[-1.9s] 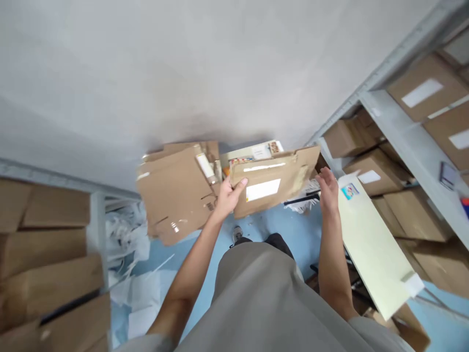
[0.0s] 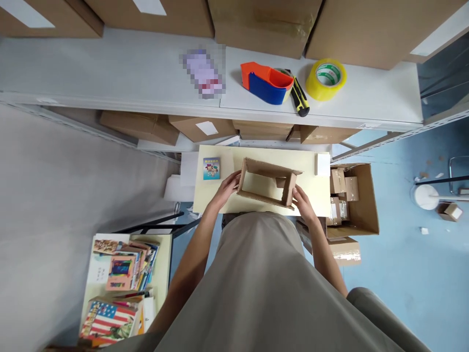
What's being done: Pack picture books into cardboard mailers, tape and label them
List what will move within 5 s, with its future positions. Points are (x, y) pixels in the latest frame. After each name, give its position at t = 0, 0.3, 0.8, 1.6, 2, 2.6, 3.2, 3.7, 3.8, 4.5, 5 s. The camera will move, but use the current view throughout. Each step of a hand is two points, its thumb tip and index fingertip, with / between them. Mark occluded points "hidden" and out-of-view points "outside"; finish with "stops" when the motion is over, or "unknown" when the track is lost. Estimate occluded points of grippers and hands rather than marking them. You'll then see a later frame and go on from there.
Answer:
small brown cardboard box: (268, 183) (271, 184) (269, 180) (266, 182) (265, 183) (263, 188) (256, 202) stops
orange and blue tape dispenser: (267, 83) (267, 83) (267, 83) (267, 83) (267, 83) (267, 83) (267, 83) (259, 102) (258, 130) (258, 181) (264, 188)
left hand: (239, 177)/(242, 172) (244, 182)/(244, 176) (248, 179)/(246, 176) (243, 180)/(238, 173) (251, 187)/(249, 168) (247, 187)/(247, 181) (248, 127)/(253, 125) (245, 156)/(249, 153) (244, 170)/(248, 167) (242, 195)/(236, 182) (240, 197)/(243, 191)
right hand: (293, 189)/(289, 182) (293, 183)/(287, 180) (290, 177)/(285, 177) (292, 180)/(291, 173) (282, 183)/(284, 164) (286, 183)/(282, 180) (273, 110)/(274, 94) (258, 119)/(267, 112) (255, 145)/(263, 141) (253, 196)/(258, 189) (260, 202)/(264, 190)

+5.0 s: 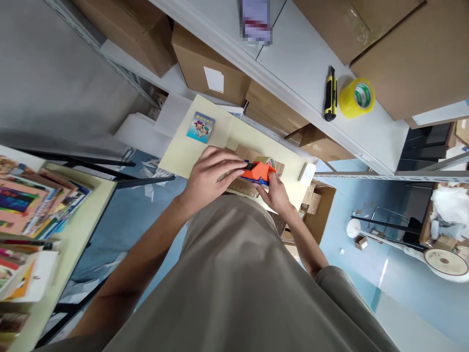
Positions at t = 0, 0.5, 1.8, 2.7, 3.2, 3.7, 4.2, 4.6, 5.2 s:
small brown cardboard box: (256, 164) (256, 164) (256, 164) (247, 173) (249, 172) (260, 178) (264, 179) (269, 181) (271, 183)
orange and blue tape dispenser: (257, 173) (256, 187) (268, 166) (264, 169) (270, 173) (297, 187) (290, 189) (299, 192) (304, 202)
left hand: (244, 170)/(246, 166) (237, 181)/(243, 178) (230, 155)/(229, 157) (233, 157)/(228, 154) (245, 163)/(243, 165) (253, 168)/(250, 169) (246, 164)/(245, 165) (252, 168)/(250, 170) (252, 169)/(250, 169)
right hand: (252, 185)/(258, 175) (252, 197)/(256, 188) (255, 163)/(272, 171) (254, 165)/(269, 175) (262, 171)/(276, 177) (291, 188)/(308, 193) (287, 189)/(299, 197) (303, 193)/(308, 200) (305, 204)/(313, 208)

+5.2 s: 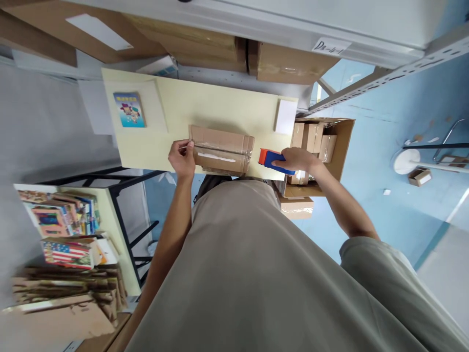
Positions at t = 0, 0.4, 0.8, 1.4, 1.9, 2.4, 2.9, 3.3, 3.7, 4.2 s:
small brown cardboard box: (221, 152) (221, 153) (218, 152) (173, 157) (173, 157) (195, 152) (171, 135) (178, 133) (174, 136) (158, 126)
orange and blue tape dispenser: (276, 161) (263, 159) (259, 162) outside outside outside stops
left hand: (190, 142)/(189, 142) (190, 143)/(190, 143) (188, 142)/(188, 142) (47, 50)/(32, 9) (95, 77)/(88, 49) (193, 149)/(188, 148) (158, 141)/(163, 135) (165, 155)/(172, 144) (157, 127)/(161, 116) (124, 124)/(150, 128)
right hand: (271, 165)/(284, 167) (263, 164)/(271, 163) (257, 168)/(265, 168) (135, 51)/(132, 29) outside (219, 148)/(234, 148) (215, 148)/(222, 146) (214, 155)/(219, 158) (210, 139)/(224, 138) (202, 153)/(216, 152)

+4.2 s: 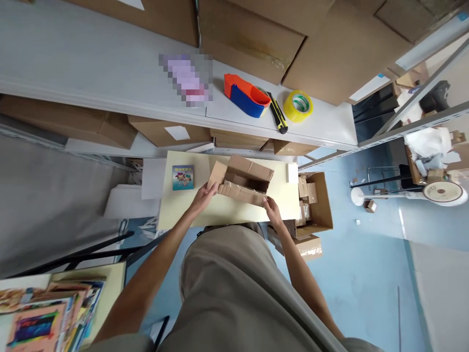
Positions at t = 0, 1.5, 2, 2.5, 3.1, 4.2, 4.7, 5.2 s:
white foam wrapping sheet: (170, 178) (170, 178) (177, 178) (191, 175) (189, 177) (243, 185) (242, 188) (243, 189)
left hand: (218, 182)/(218, 185) (170, 177)/(160, 172) (157, 179)/(156, 181) unknown
right hand: (264, 196)/(262, 197) (244, 183)/(244, 179) (201, 184)/(209, 181) (196, 182)/(194, 181) (186, 187)/(190, 182) (254, 185)/(246, 180) (251, 188)/(246, 185) unknown

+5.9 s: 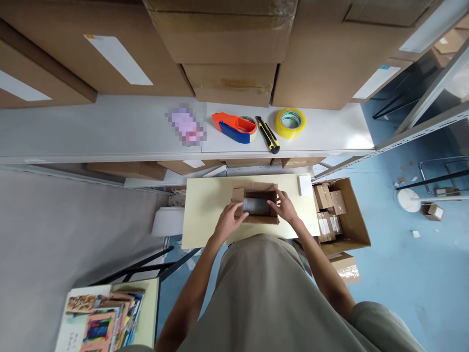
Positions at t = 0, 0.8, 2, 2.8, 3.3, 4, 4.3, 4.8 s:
orange and blue tape dispenser: (234, 127) (234, 127) (234, 127) (232, 197) (234, 207) (236, 223) (236, 225) (232, 228)
left hand: (244, 213)/(243, 206) (237, 206)/(234, 195) (224, 171)/(230, 169) (225, 213)/(226, 209) (230, 224)/(231, 222) (215, 218)/(223, 216) (217, 217)/(224, 219) (219, 219)/(224, 222)
right hand: (269, 200)/(272, 186) (272, 204)/(271, 200) (254, 159)/(253, 147) (229, 211)/(239, 202) (229, 218)/(237, 212) (236, 233)/(244, 226) (238, 235)/(245, 227) (231, 233)/(244, 229)

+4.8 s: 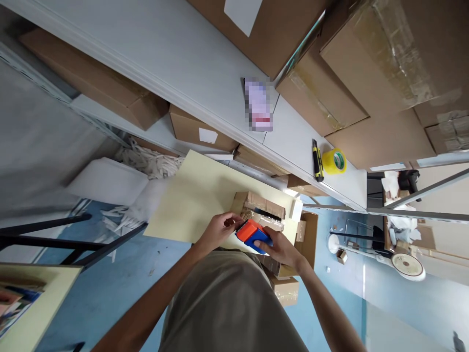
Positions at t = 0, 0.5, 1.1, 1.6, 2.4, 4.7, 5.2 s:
orange and blue tape dispenser: (254, 236) (287, 238) (284, 218) (278, 214) (281, 217) (287, 217) (294, 222)
left hand: (244, 221)/(241, 225) (234, 207)/(231, 212) (237, 199)/(234, 204) (239, 200)/(238, 206) (255, 213)/(256, 194) (255, 203)/(242, 191) (247, 211)/(244, 213)
right hand: (253, 242)/(260, 241) (281, 240)/(291, 243) (277, 218)/(292, 226) (270, 214)/(285, 223) (271, 219)/(288, 226) (288, 212)/(282, 219) (297, 219)/(286, 227)

